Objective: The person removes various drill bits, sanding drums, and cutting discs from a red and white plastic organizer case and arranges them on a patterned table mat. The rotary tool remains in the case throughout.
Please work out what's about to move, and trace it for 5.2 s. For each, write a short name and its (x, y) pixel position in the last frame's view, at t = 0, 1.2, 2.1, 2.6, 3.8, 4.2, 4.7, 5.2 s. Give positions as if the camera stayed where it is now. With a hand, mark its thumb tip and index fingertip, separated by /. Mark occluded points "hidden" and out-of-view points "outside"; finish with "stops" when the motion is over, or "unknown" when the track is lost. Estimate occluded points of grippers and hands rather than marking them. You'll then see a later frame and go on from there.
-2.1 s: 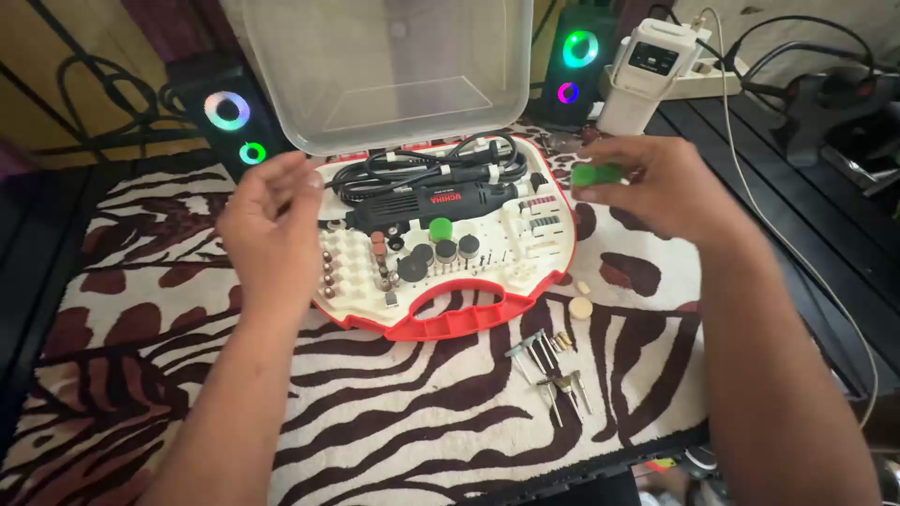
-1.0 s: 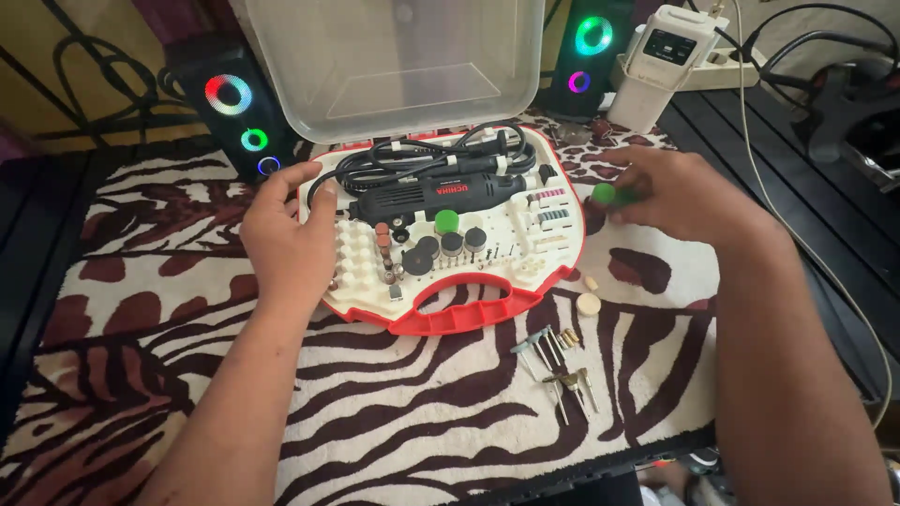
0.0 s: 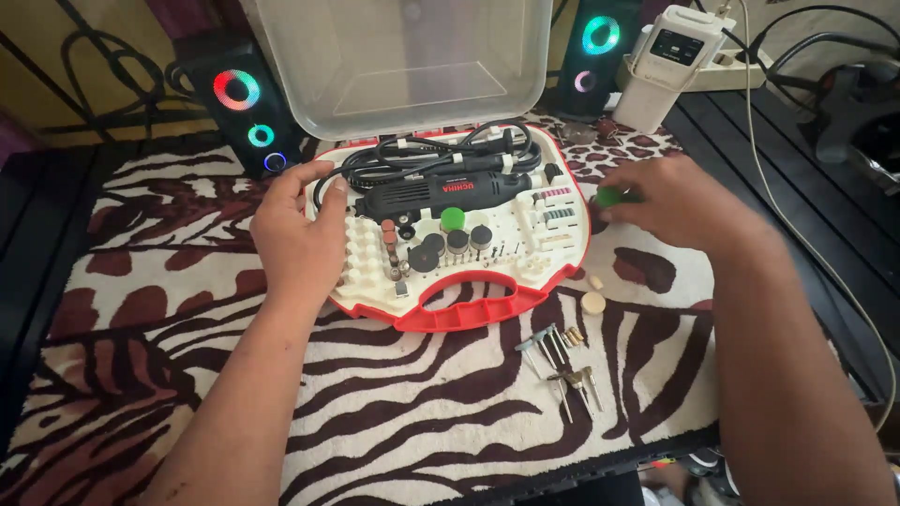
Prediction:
green-capped tube: (451, 221) (446, 224) (445, 223) (492, 172) (619, 222) stops
left hand: (336, 184)/(335, 169) (347, 188)/(340, 175) (347, 188)/(341, 177) (348, 187)/(342, 177) (317, 205)/(301, 233) (320, 206)/(303, 235) (366, 196)/(362, 199) (445, 264)/(450, 232)
right hand: (609, 214)/(605, 192) (453, 216)/(444, 215) (446, 222)/(438, 219) (510, 164)/(491, 153) (617, 231)/(619, 221) (619, 246)/(623, 176) (582, 217)/(578, 178) (488, 254)/(467, 231)

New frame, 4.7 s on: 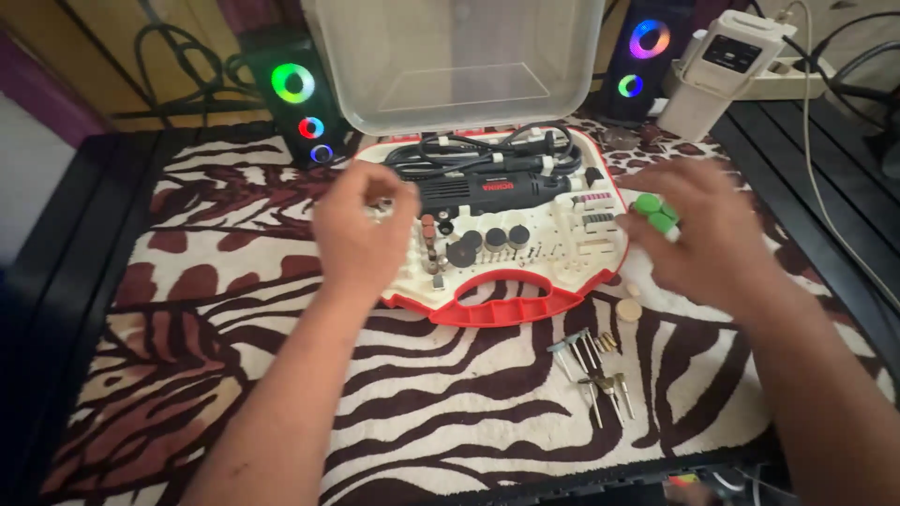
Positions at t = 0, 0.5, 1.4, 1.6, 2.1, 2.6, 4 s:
pair of sanding drums: (484, 242) (484, 242) (488, 238) (491, 234) (480, 231) (477, 232) (457, 186)
single sanding drum: (517, 238) (517, 238) hidden hidden (496, 236) stops
left hand: (408, 189)/(405, 192) (481, 260)/(487, 229) (481, 250)/(486, 215) (475, 234)/(482, 216) (475, 230)/(475, 226) (475, 238)/(479, 228) (463, 204)/(470, 170)
right hand: (622, 222)/(620, 182) (523, 253)/(503, 229) (513, 248)/(503, 226) (505, 257)/(500, 227) (500, 254)/(497, 227) (501, 250)/(499, 226) (500, 244)/(502, 227)

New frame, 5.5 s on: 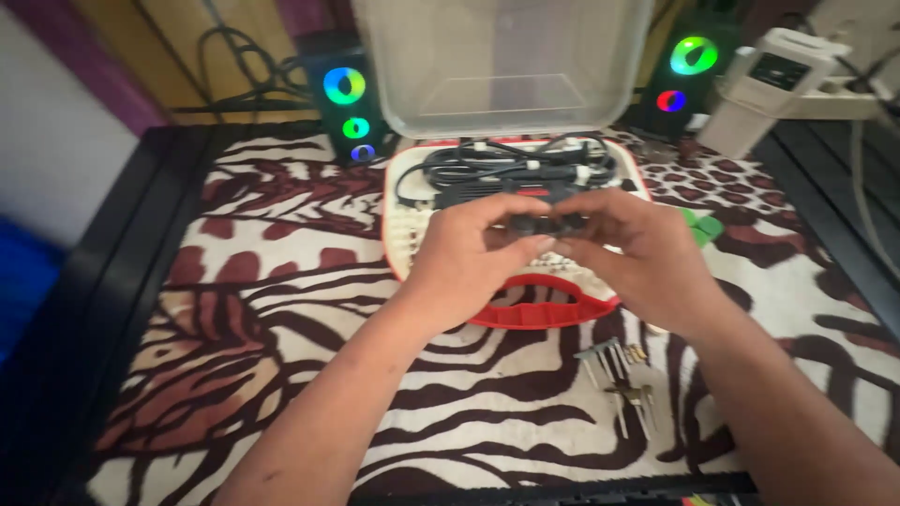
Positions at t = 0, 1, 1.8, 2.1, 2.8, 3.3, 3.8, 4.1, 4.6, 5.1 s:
pair of sanding drums: (532, 225) (335, 222) (340, 225) stops
single sanding drum: (571, 224) (569, 231) (555, 248) (516, 271) (305, 228) (311, 234) (315, 234) stops
left hand: (543, 244)/(548, 203) (346, 224)/(341, 201) (364, 220)/(337, 166) (513, 309)/(507, 252) (315, 231)/(302, 224) (328, 245)/(312, 228) (338, 246)/(313, 227) (403, 239)/(386, 196) (504, 283)/(503, 237) (498, 266)/(502, 234)
right hand: (561, 251)/(560, 203) (561, 251)/(553, 221) (550, 260)/(537, 237) (527, 294)/(522, 260) (553, 252)/(550, 228) (548, 262)/(547, 236) (543, 261)/(542, 230) (561, 246)/(538, 224) (592, 224)/(570, 211) (577, 232)/(564, 216)

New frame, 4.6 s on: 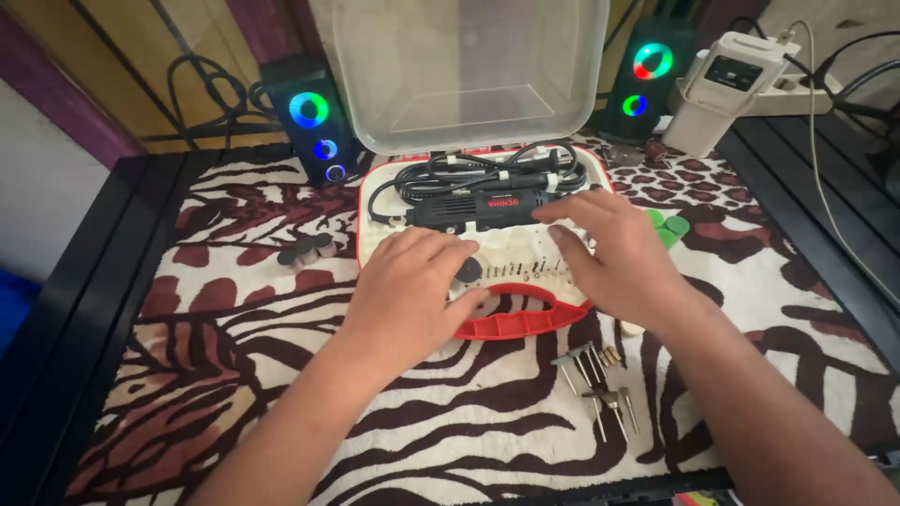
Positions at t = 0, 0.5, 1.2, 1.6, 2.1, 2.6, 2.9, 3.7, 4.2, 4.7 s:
black cutting disc on mandrel: (468, 270) (462, 262) (350, 226) (334, 270) stops
gray rectangular dressing stone: (439, 295) (439, 295) (439, 295) (439, 295) (439, 295) (439, 295) (439, 295) (439, 294) (395, 283) (436, 386)
left hand: (476, 294)/(474, 248) (467, 277)/(469, 246) (349, 221)/(357, 212) (326, 273)/(327, 260) (289, 257)/(308, 247) (373, 242)/(386, 232) (424, 247)/(437, 240) (437, 300)/(439, 287) (388, 280)/(395, 256) (429, 378)/(434, 383)
right hand: (557, 230)/(536, 219) (544, 239)/(530, 224) (548, 236)/(536, 221) (541, 241)/(535, 219) (551, 237)/(535, 217) (550, 236)/(532, 222) (567, 232)/(539, 217) (546, 231)/(548, 225) (542, 235)/(545, 221) (540, 237)/(543, 217)

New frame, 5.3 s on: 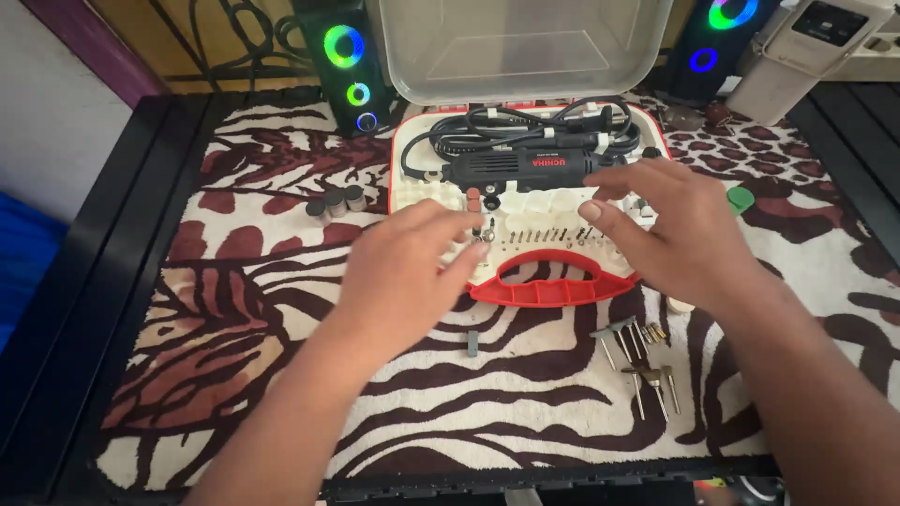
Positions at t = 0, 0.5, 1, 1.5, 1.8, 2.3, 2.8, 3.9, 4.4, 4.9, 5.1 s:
pink grinding stone bit: (472, 194) (472, 194) (472, 193) (473, 195) (472, 194) (472, 195) (468, 177) (455, 191) (459, 315) (460, 326) (460, 326)
left hand: (485, 244)/(485, 220) (472, 238)/(469, 235) (460, 193)/(473, 186) (465, 193)/(469, 196) (467, 188)/(467, 190) (463, 194)/(471, 196) (466, 176)/(474, 172) (460, 188)/(476, 178) (458, 309)/(452, 320) (461, 324)/(437, 332) (447, 263)/(428, 296)

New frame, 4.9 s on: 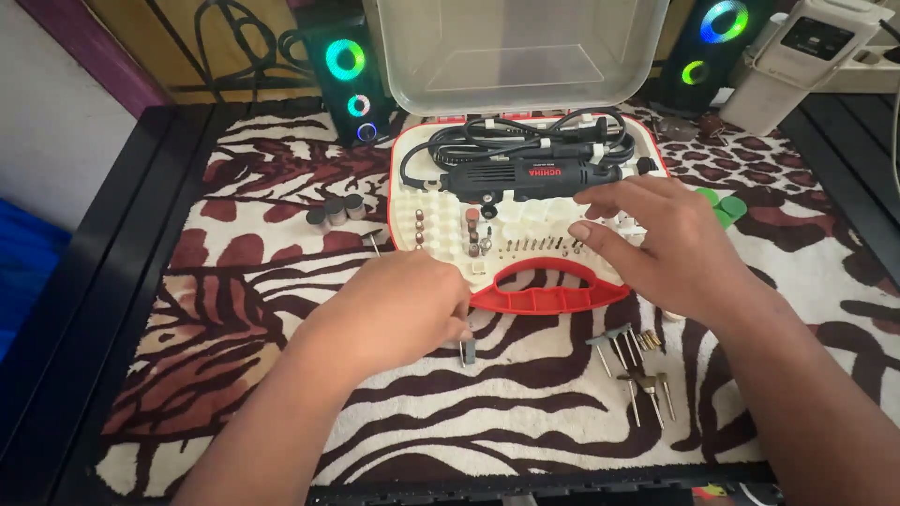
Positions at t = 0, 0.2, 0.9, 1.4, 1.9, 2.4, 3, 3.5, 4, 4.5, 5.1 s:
gray-pink grinding stone bit: (471, 215) (471, 215) (473, 216) (470, 192) (440, 325) (446, 337) stops
small reddish grinding bit: (472, 228) (472, 228) (472, 228) (472, 228) (472, 228) (472, 228) (475, 229) (442, 230) (428, 337) (434, 345) (434, 345)
left hand: (461, 333)/(438, 341) (447, 272)/(428, 305) (472, 218)/(475, 221) (464, 187)/(471, 185) (437, 316)/(391, 326) (451, 306)/(409, 324) (460, 222)/(479, 229) (446, 227)/(445, 242) (426, 331)/(423, 345) (437, 275)/(437, 277) (470, 231)/(474, 233)

